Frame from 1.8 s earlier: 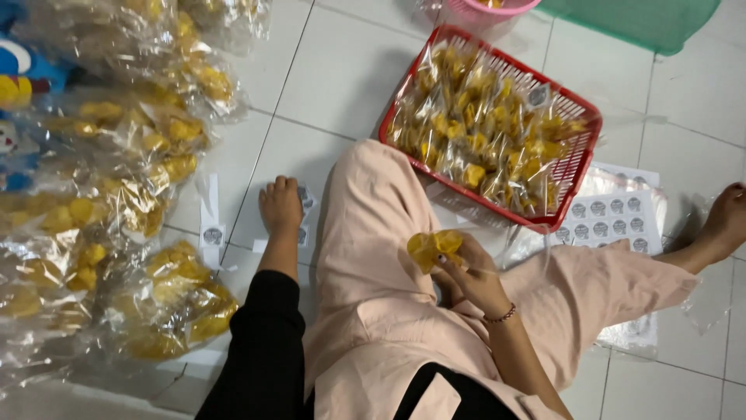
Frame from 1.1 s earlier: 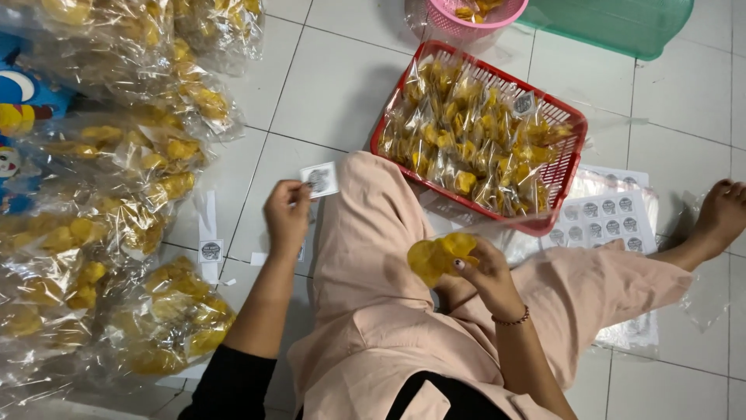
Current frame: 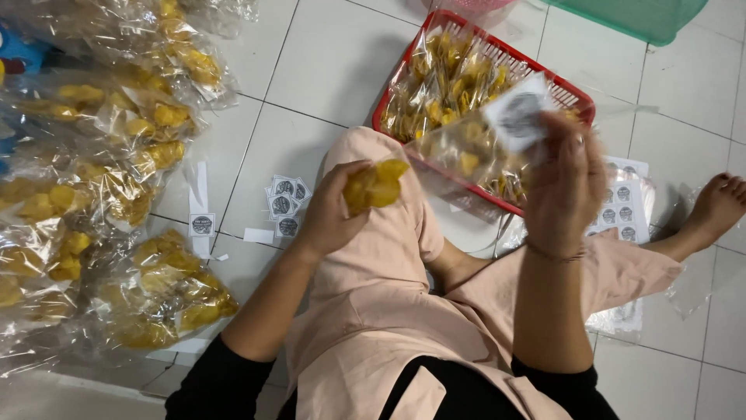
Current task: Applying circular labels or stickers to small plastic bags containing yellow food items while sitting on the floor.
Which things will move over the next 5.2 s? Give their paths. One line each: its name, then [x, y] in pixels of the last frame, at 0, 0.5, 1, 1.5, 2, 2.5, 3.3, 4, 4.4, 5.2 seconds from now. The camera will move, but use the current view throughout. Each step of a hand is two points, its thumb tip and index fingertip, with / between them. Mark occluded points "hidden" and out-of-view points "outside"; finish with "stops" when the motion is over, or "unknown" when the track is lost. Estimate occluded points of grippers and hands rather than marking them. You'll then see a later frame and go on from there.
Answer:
small clear bag of yellow chips: [425, 163] [426, 190] [418, 208] [404, 188] [403, 181] [406, 185] [407, 202] [404, 195] [406, 197] [415, 198]
white label with round black logo: [520, 113] [536, 173] [484, 215] [449, 187] [444, 184] [445, 185] [431, 201] [430, 197] [428, 201] [440, 201]
left hand: [366, 212]/[369, 164] [355, 230]/[378, 192] [350, 230]/[379, 206] [312, 182]/[355, 172] [352, 186]/[344, 148] [397, 227]/[360, 148] [383, 226]/[383, 177] [391, 218]/[378, 160] [390, 210]/[388, 159] [391, 206]/[398, 162]
right hand: [571, 135]/[551, 112] [583, 146]/[581, 153] [534, 218]/[512, 213] [487, 200]/[472, 196] [462, 200]/[462, 183] [471, 188]/[467, 165] [446, 199]/[447, 187] [439, 193]/[447, 190] [456, 197]/[450, 184] [462, 209]/[467, 197]

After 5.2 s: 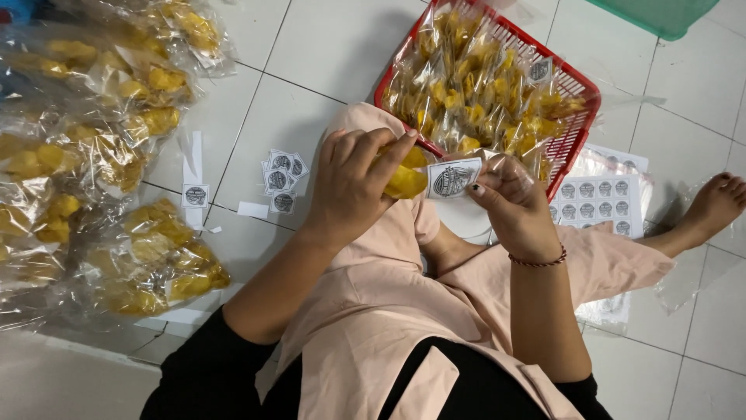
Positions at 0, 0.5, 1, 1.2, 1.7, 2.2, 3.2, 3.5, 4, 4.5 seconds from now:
small clear bag of yellow chips: [429, 175] [437, 179] [434, 183] [438, 179] [438, 177] [437, 179] [438, 179] [437, 182] [436, 181] [443, 181]
left hand: [403, 182]/[416, 135] [420, 194]/[430, 145] [417, 190]/[432, 152] [414, 195]/[432, 153] [409, 178]/[386, 146] [421, 192]/[396, 153] [414, 179]/[401, 150] [414, 178]/[402, 153] [413, 180]/[402, 156] [418, 183]/[415, 161]
right hand: [477, 188]/[482, 176] [483, 178]/[485, 168] [467, 195]/[480, 184] [478, 187]/[487, 175] [480, 185]/[490, 167] [470, 192]/[483, 188] [475, 187]/[484, 189] [465, 191]/[481, 191] [459, 193]/[475, 188] [484, 188]/[499, 187]

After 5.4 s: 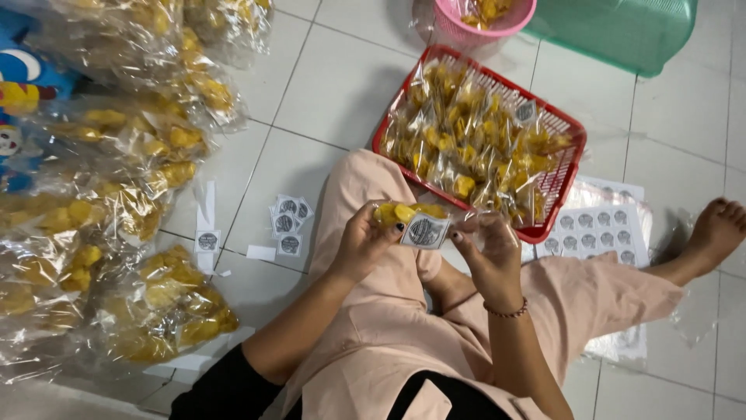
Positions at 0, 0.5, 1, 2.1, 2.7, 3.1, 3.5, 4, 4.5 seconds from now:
small clear bag of yellow chips: [422, 222] [386, 212] [438, 275] [418, 268] [424, 255] [421, 231] [454, 235] [578, 152] [532, 172]
white label with round black logo: [424, 231] [385, 216] hidden hidden hidden hidden [455, 237] [581, 155] hidden
left hand: [403, 229]/[398, 209] [364, 211]/[376, 193] [405, 244]/[408, 262] [408, 249]/[423, 249] [429, 277]/[428, 220] [412, 252]/[414, 221] [442, 250]/[457, 226] [382, 148]/[371, 118] [382, 155]/[376, 141]
right hand: [449, 236]/[464, 229] [597, 227]/[597, 214] [470, 276]/[471, 267] [466, 260]/[458, 241] [440, 256]/[440, 248] [467, 239]/[467, 228] [469, 238]/[463, 231] [594, 165]/[597, 154] [533, 168]/[527, 162]

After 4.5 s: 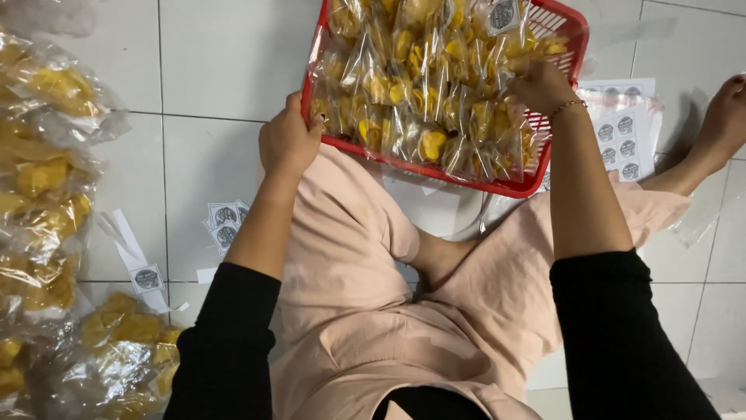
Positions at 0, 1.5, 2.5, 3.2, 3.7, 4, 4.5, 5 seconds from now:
small clear bag of yellow chips: hidden [536, 77] [613, 41] [375, 234] [351, 265] [339, 264] [354, 271] [363, 260]
left hand: [314, 119]/[300, 99] [312, 116]/[297, 98] [318, 111]/[293, 80] [346, 236]/[346, 204] [336, 269]/[322, 230] [328, 256]/[316, 224] [344, 271]/[337, 229] [349, 258]/[336, 223]
right hand: [517, 85]/[509, 77] [593, 63]/[591, 65] [720, 4]/outside [456, 227]/[455, 227] [399, 309]/[415, 262] [380, 309]/[389, 286] [405, 300]/[386, 287] [452, 295]/[427, 265]

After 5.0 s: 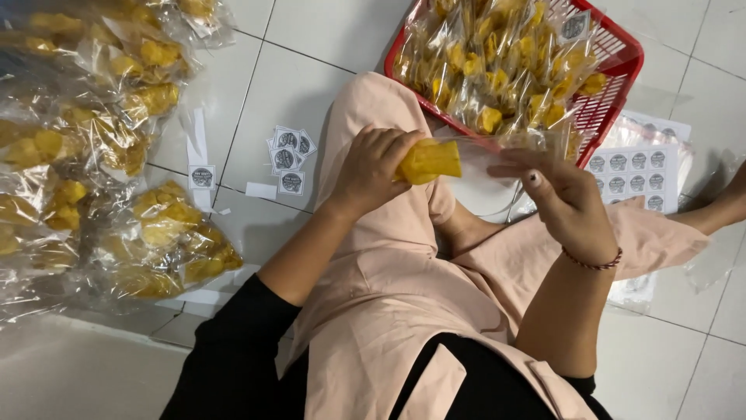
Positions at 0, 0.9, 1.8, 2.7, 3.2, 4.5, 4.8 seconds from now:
small clear bag of yellow chips: [441, 160] [441, 173] [443, 189] [427, 196] [447, 163] [432, 155] [433, 155]
white label with round black logo: [288, 145] [288, 145] [289, 137] [440, 165] [476, 117] [496, 162] [472, 167]
left hand: [413, 178]/[419, 132] [383, 177]/[366, 126] [293, 142]/[290, 143] [434, 169]/[437, 161] [453, 205]/[418, 136] [384, 173]/[391, 120] [382, 172]/[392, 119]
right hand: [530, 173]/[506, 157] [464, 177]/[469, 172] [462, 189]/[461, 192] [458, 182]/[448, 185] [490, 147]/[481, 143] [518, 171]/[518, 158] [530, 170]/[498, 155]

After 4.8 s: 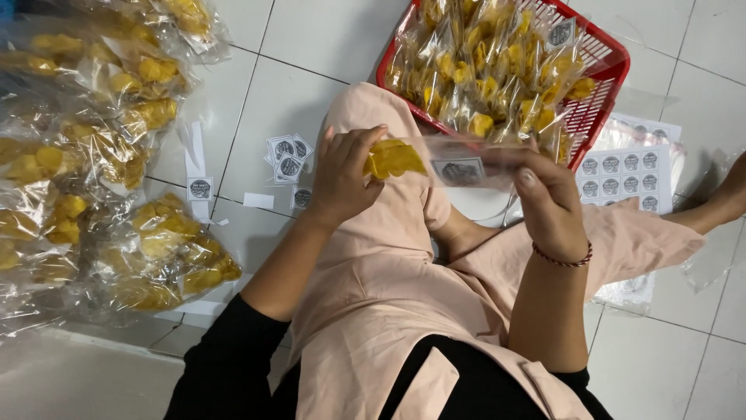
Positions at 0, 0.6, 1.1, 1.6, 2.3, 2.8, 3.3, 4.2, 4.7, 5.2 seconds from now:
small clear bag of yellow chips: [424, 161] [420, 155] [420, 149] [421, 148] [425, 143] [434, 142] [441, 150] [450, 187] [437, 190] [423, 209]
white label with round black logo: [459, 171] [443, 165] [451, 153] [449, 154] [453, 145] [454, 143] [457, 152] [434, 173] hidden hidden
left hand: [376, 179]/[384, 127] [383, 167]/[372, 109] [398, 160]/[374, 115] [406, 160]/[381, 123] [412, 155]/[385, 121] [420, 155]/[405, 120] [428, 173]/[418, 127] [406, 158]/[410, 151] [409, 173]/[411, 147] [424, 172]/[435, 166]
right hand: [516, 174]/[486, 160] [466, 164]/[461, 155] [479, 165]/[482, 145] [473, 165]/[475, 154] [475, 151]/[479, 142] [475, 148]/[488, 132] [478, 153]/[499, 135] [492, 189]/[494, 154] [463, 189]/[470, 186] [459, 179]/[466, 175]

